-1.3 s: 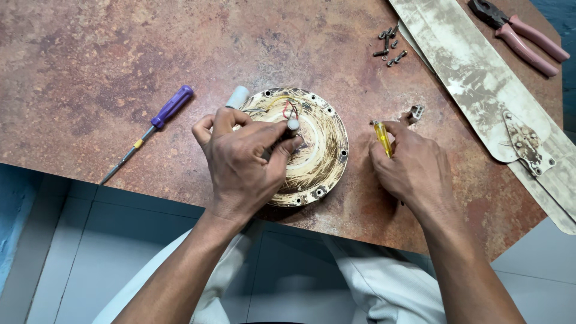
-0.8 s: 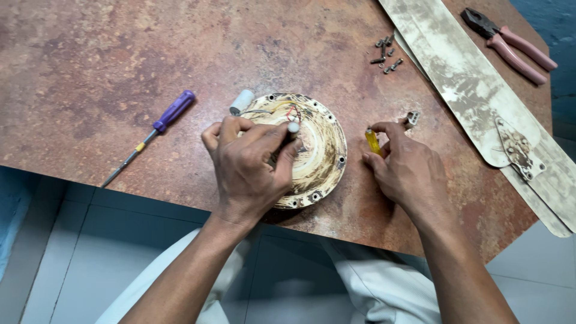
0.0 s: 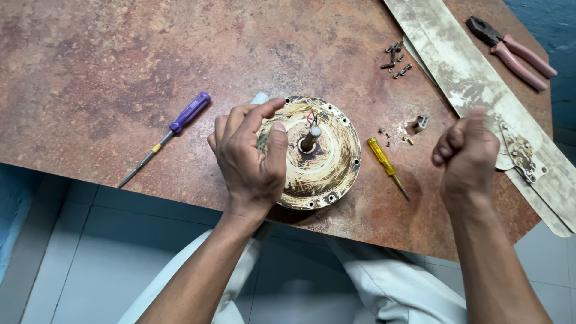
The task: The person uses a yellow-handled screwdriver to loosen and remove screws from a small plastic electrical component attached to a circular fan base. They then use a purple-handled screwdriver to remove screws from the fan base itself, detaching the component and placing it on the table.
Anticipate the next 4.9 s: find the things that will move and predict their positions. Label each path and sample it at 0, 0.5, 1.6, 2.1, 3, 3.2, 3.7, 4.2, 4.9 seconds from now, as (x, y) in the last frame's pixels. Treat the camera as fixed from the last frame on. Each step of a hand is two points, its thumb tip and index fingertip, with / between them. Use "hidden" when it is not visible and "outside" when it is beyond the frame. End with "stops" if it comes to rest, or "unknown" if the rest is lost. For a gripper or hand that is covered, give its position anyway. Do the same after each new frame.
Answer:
small grey plastic terminal block: (421, 122) (421, 122) (407, 128) (348, 143) (321, 143) (319, 144) (319, 141) (316, 145) (318, 147)
left hand: (280, 127)/(280, 103) (275, 124)/(279, 103) (334, 158)/(339, 142) (281, 145)/(285, 123) (295, 156)/(295, 119) (301, 155)/(299, 120) (306, 151)/(301, 130) (308, 166)/(302, 129) (317, 166)/(304, 131)
right hand: (486, 115)/(462, 152) (433, 133)/(449, 115) (404, 138)/(419, 121) (345, 159)/(356, 136) (324, 155)/(329, 129) (323, 156)/(328, 132) (323, 153)/(331, 120) (323, 156)/(319, 146) (327, 152)/(335, 119)

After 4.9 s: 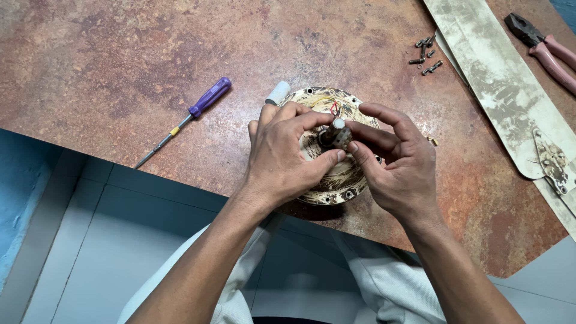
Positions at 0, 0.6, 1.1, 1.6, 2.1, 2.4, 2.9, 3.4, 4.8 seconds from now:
small grey plastic terminal block: (342, 139) (346, 148) (343, 154) (349, 153) (358, 155) stops
small brass terminal insert: (435, 142) (435, 142) (435, 142) (431, 141) (401, 143) (375, 155) (371, 160) (375, 160) (375, 156)
left hand: (339, 159)/(328, 121) (339, 160)/(330, 141) (341, 170)/(340, 142) (347, 165)/(348, 139) (352, 173)/(352, 143) (355, 169)/(359, 138) stops
right hand: (351, 145)/(363, 111) (355, 152)/(353, 138) (367, 155)/(366, 141) (438, 150)/(442, 145) (412, 150)/(412, 146) (381, 161)/(384, 151) (380, 168)/(381, 159) (383, 168)/(392, 150) (389, 163)/(404, 135)

